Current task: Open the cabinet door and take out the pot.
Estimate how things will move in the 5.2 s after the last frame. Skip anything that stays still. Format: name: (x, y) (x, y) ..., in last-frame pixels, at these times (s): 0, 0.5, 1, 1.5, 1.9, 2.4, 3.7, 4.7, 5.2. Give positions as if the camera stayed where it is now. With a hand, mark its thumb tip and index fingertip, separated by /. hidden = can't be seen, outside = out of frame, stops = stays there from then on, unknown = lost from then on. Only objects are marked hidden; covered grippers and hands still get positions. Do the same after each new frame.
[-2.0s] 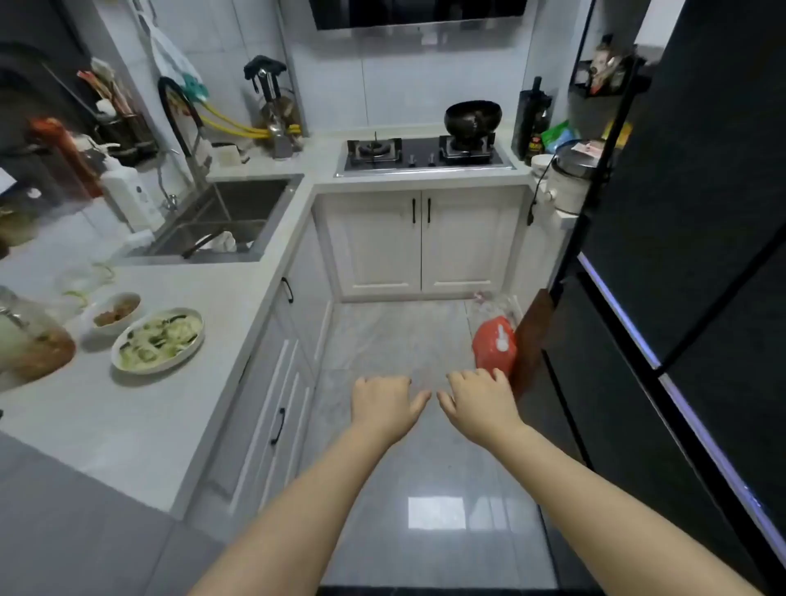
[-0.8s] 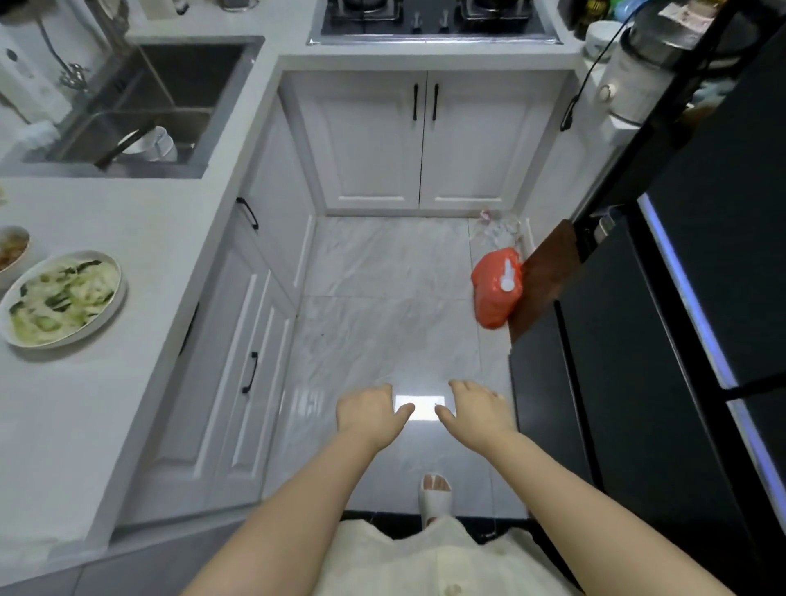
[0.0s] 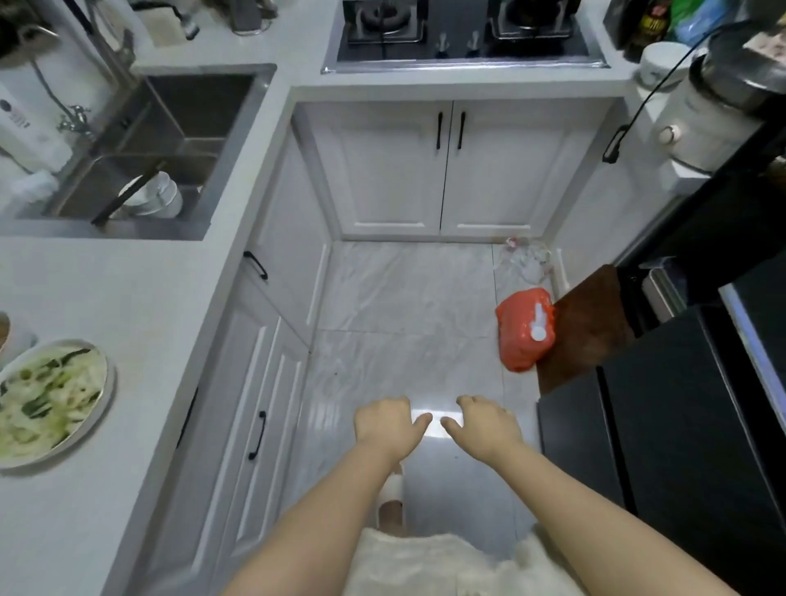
left hand: (424, 411)/(399, 409) (405, 325)/(383, 331) (433, 257)/(412, 265) (418, 206)/(399, 216) (394, 167)/(379, 175) (418, 136)/(402, 145) (435, 125)/(435, 129) (426, 137)/(427, 142) (407, 128)/(411, 135)
right hand: (444, 415)/(460, 402) (430, 332)/(449, 328) (457, 255)/(466, 262) (445, 206)/(454, 211) (421, 166)/(433, 172) (440, 138)/(450, 146) (441, 122)/(442, 128) (442, 120)/(439, 121) (431, 140)/(428, 142)

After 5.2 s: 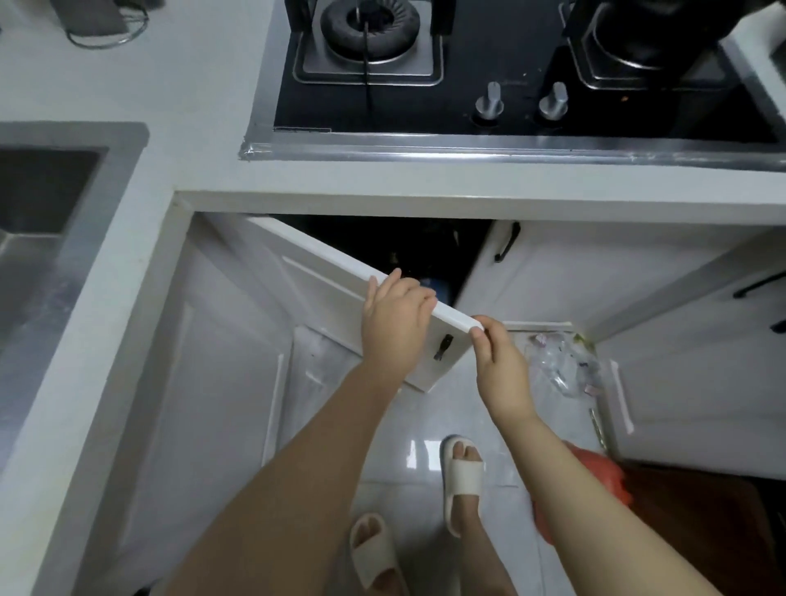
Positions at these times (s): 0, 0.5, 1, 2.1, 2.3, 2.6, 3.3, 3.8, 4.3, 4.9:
white cabinet door with black handle: (359, 301) (303, 333) (266, 352) (198, 362) (191, 364) (198, 368) (220, 364) stops
left hand: (427, 295)/(430, 295) (375, 376)/(367, 379) (309, 419)/(297, 364) (191, 455)/(194, 406) (190, 464)/(182, 408) (177, 462)/(172, 406) (346, 418)/(326, 393) (382, 352)/(364, 347) (376, 309)/(362, 304) (369, 276)/(352, 278)
right hand: (478, 327)/(468, 321) (394, 431)/(391, 429) (300, 498)/(304, 460) (164, 524)/(180, 460) (148, 524)/(143, 479) (148, 523)/(173, 454) (371, 416)/(387, 380) (408, 353)/(424, 332) (397, 319)/(415, 307) (400, 283)/(419, 277)

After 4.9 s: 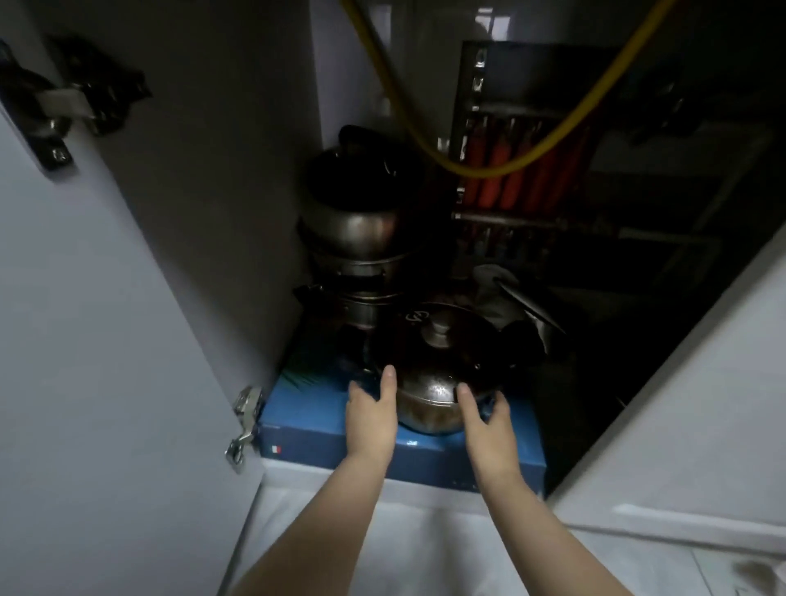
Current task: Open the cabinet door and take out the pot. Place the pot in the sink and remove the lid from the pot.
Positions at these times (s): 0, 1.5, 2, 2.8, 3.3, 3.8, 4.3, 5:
steel pot with two black handles: (432, 393) (429, 445) hidden hidden hidden hidden hidden hidden
brown glass pot lid with metal knob: (436, 348) (430, 393) hidden hidden hidden hidden hidden hidden
left hand: (390, 364)/(354, 375) (350, 429)/(344, 396) unknown
right hand: (459, 384)/(493, 382) (497, 416)/(505, 394) unknown

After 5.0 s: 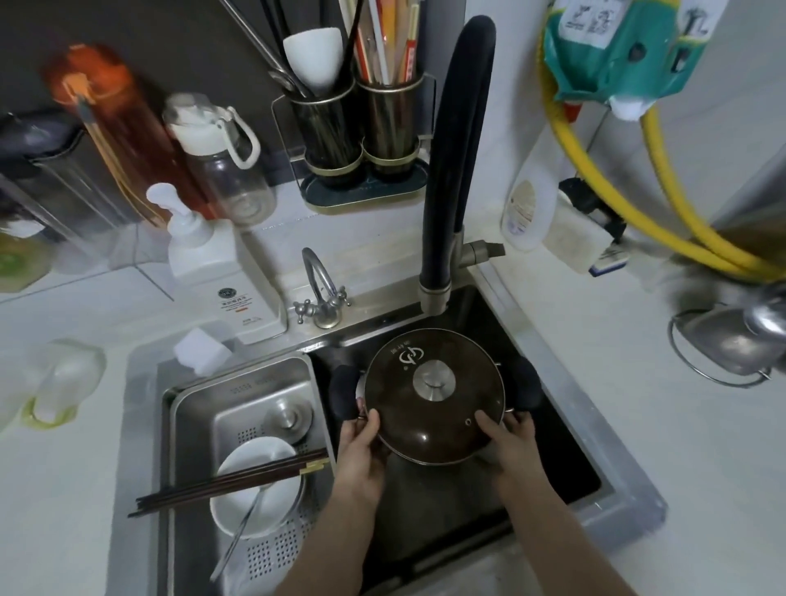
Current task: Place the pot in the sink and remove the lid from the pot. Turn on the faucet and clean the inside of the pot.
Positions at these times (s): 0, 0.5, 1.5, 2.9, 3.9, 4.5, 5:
steel pot with two black handles: (434, 408) (432, 427) (424, 432) (445, 422) (445, 422) (445, 422) (429, 424)
brown glass pot lid with metal knob: (434, 394) (433, 415) (426, 422) (526, 359) (607, 358) (600, 356) (600, 356)
left hand: (382, 414)/(377, 404) (386, 431)/(381, 420) (418, 451)/(395, 443) (549, 348)/(525, 323) (611, 348)/(588, 311) (442, 386)/(432, 380) (391, 462)/(356, 433)
right hand: (475, 416)/(501, 397) (469, 430)/(499, 419) (446, 457)/(462, 420) (573, 383)/(570, 355) (624, 387)/(644, 359) (492, 291)/(507, 257) (492, 267)/(503, 237)

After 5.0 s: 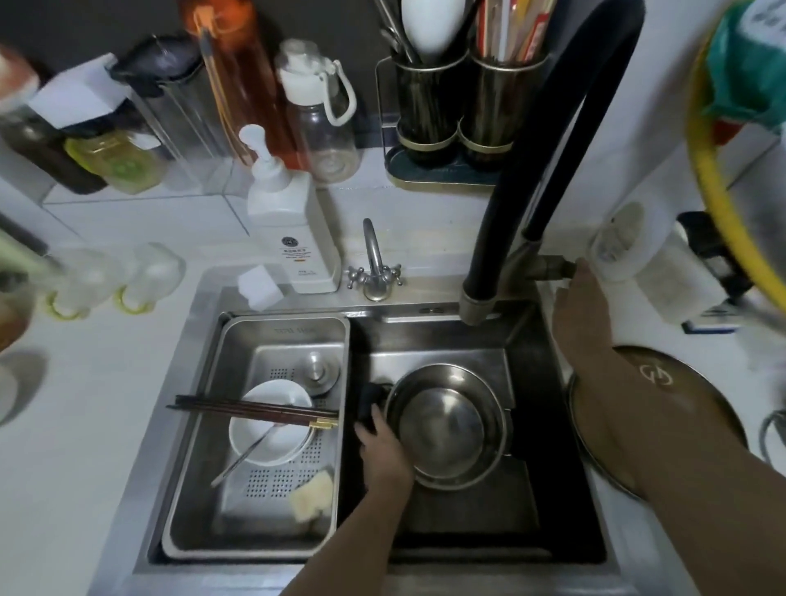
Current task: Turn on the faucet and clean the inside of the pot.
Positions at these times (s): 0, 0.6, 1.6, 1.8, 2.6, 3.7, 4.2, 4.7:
steel pot with two black handles: (443, 425) (448, 426) (468, 427) (471, 411) (461, 406) (423, 454) (472, 444) (478, 439)
metal faucet handle: (556, 267) (560, 268) (560, 269) (562, 267) (576, 271) (567, 275) stops
left hand: (395, 447)/(372, 407) (394, 402)/(359, 382) (431, 353)/(418, 360) (421, 333)/(412, 341) (382, 325)/(380, 341) (327, 382)/(335, 389) (371, 371)/(373, 366) (369, 367)/(369, 363)
right hand: (561, 289)/(585, 260) (570, 289)/(583, 259) (585, 272)/(576, 265) (589, 272)/(579, 265) (565, 297)/(584, 276) (555, 456)/(557, 440) (617, 453)/(610, 439) (623, 433)/(617, 419)

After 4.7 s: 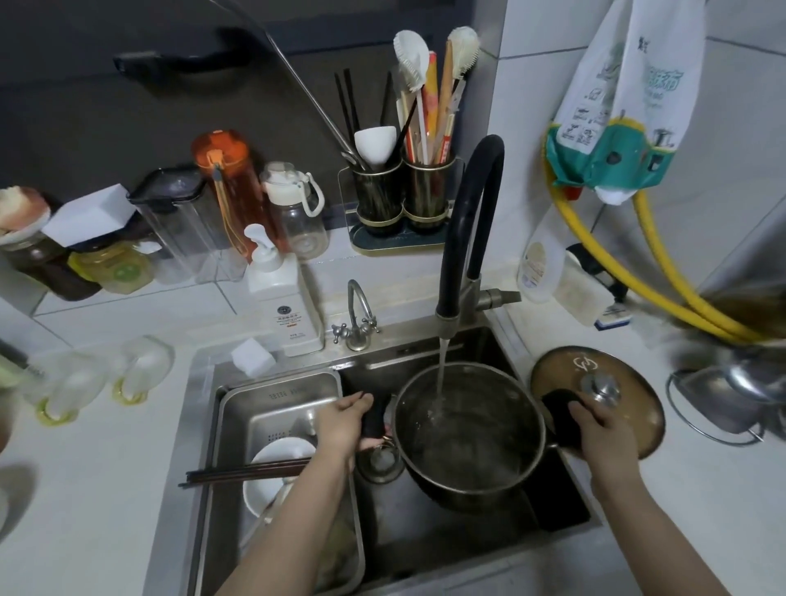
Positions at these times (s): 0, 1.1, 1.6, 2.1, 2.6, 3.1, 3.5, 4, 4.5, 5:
steel pot with two black handles: (469, 433) (458, 421) (443, 428) (450, 429) (409, 390) (428, 396) (461, 401) (455, 414) (452, 448) (421, 439)
left hand: (371, 398)/(369, 395) (363, 389)/(361, 393) (373, 401)/(361, 411) (340, 378)/(362, 414) (341, 348)/(341, 349) (354, 431)/(339, 417) (387, 439)/(377, 419) (375, 387)/(373, 379) (353, 417)/(359, 423) (345, 403)/(332, 396)
right hand: (569, 402)/(563, 394) (559, 396)/(559, 383) (541, 397)/(540, 384) (555, 385)/(553, 372) (499, 389)/(503, 373) (515, 374)/(515, 345) (545, 372)/(545, 338) (549, 412)/(547, 393) (532, 378)/(532, 361) (504, 407)/(510, 388)

